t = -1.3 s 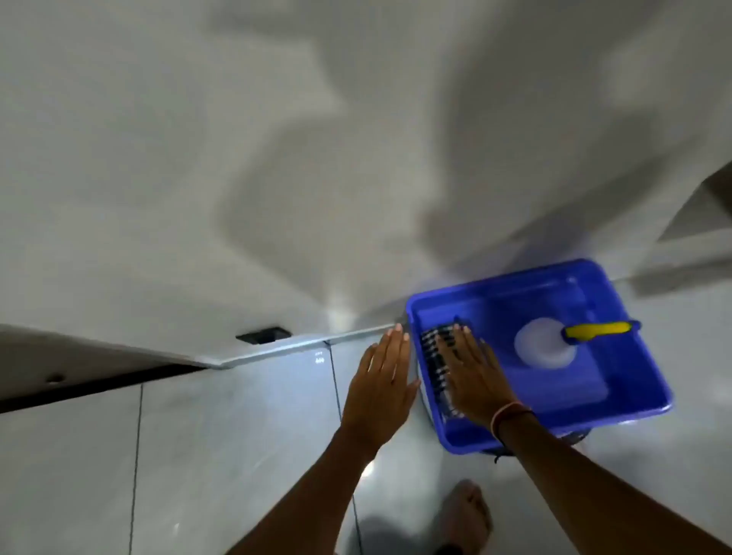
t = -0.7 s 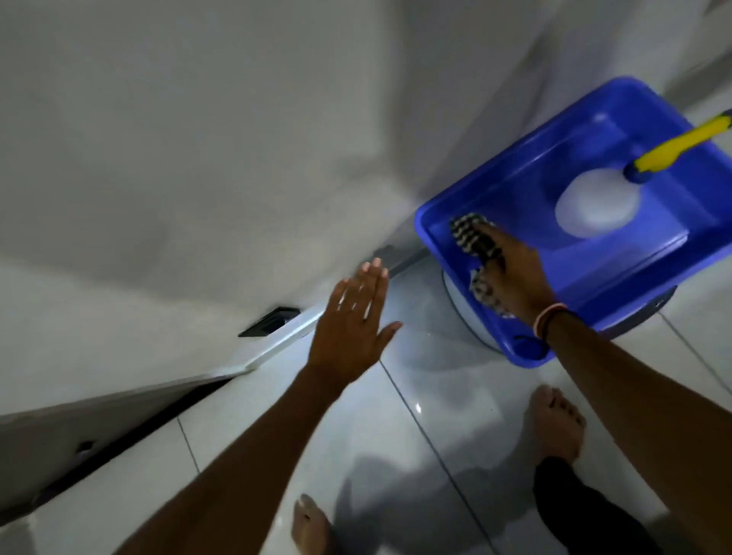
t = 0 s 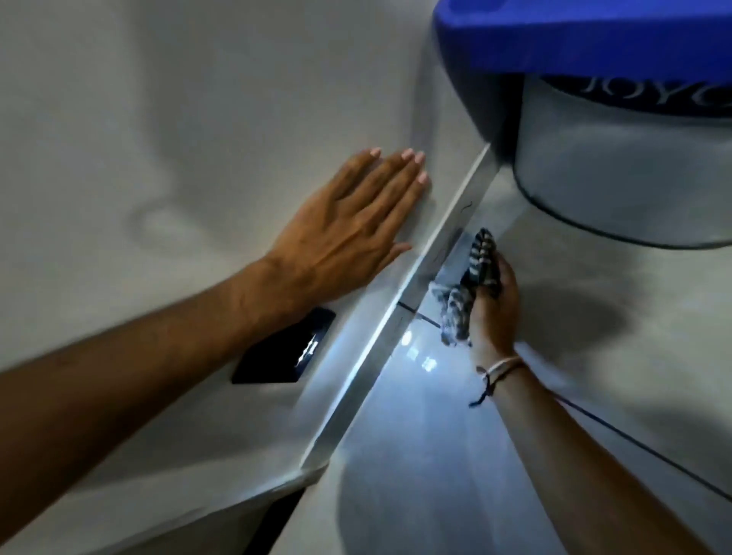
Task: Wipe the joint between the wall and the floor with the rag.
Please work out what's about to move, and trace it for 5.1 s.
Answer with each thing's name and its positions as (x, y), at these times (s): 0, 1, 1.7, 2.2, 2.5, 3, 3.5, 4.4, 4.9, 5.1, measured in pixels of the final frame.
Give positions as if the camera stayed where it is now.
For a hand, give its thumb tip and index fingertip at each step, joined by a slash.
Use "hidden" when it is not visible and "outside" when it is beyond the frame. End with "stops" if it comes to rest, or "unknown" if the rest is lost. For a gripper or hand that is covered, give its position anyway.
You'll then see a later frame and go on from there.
black and white checkered rag: (469, 288) (449, 249) (411, 312) (408, 318) (469, 220) (388, 361) (353, 418) (349, 434) (378, 382) (335, 448)
left hand: (414, 229)/(417, 154) (398, 215)/(425, 140) (400, 215)/(426, 144) (404, 223)/(432, 154) (344, 217)/(362, 157) (323, 240)/(331, 174) (276, 388)/(223, 333) (280, 381)/(228, 334) (302, 377)/(237, 317) (318, 353)/(247, 288)
right hand: (474, 278)/(480, 253) (445, 246)/(462, 219) (406, 320)/(429, 274) (409, 323)/(426, 279) (473, 196)/(472, 190) (380, 357)/(403, 315) (342, 426)/(358, 373) (335, 441)/(356, 385) (341, 395)/(382, 343) (307, 475)/(339, 408)

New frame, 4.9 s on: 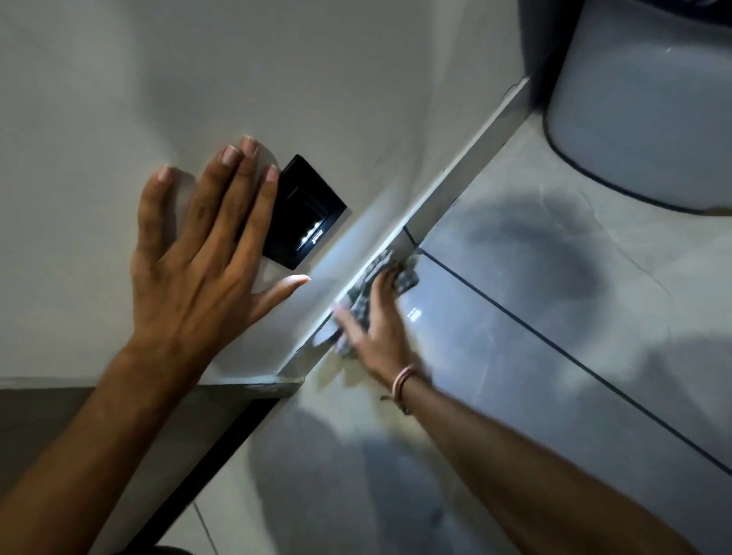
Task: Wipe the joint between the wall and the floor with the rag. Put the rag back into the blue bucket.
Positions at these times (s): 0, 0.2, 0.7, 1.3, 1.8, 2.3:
black and white checkered rag: (371, 300) (317, 357) (362, 310) (379, 293) (366, 279) outside
left hand: (303, 258)/(249, 161) (324, 233)/(265, 129) (327, 212)/(284, 120) (353, 191)/(309, 96) (350, 200)/(326, 108) outside
right hand: (332, 303)/(379, 266) (286, 372)/(324, 324) (330, 332)/(373, 290) (353, 300)/(393, 261) (377, 276)/(412, 248) unknown

